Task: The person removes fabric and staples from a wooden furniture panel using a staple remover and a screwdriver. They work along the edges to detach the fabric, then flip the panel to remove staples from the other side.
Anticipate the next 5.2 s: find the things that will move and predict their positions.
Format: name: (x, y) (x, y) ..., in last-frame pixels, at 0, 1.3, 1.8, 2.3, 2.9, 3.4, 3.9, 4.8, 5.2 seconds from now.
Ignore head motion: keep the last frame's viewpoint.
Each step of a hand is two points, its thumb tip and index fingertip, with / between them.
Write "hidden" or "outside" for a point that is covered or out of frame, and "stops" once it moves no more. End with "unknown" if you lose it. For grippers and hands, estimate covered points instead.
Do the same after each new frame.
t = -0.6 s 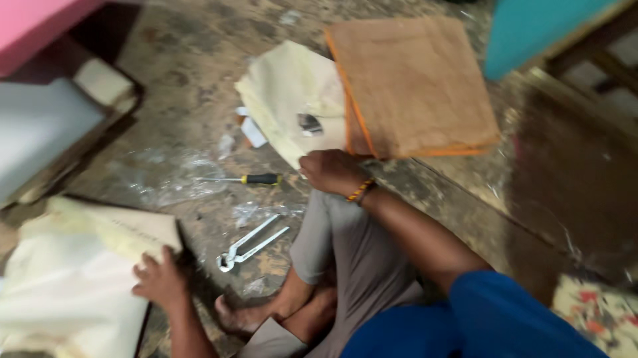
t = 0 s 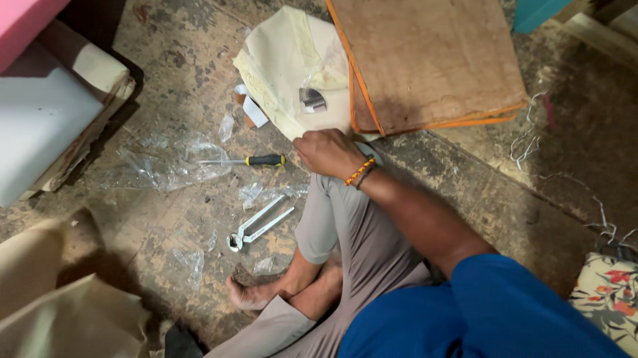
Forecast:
cream fabric piece: (65, 308) outside outside outside outside outside outside outside (173, 177)
left hand: (79, 303)/(68, 306) outside outside outside outside outside outside (92, 337)/(55, 352) (174, 184)/(158, 180)

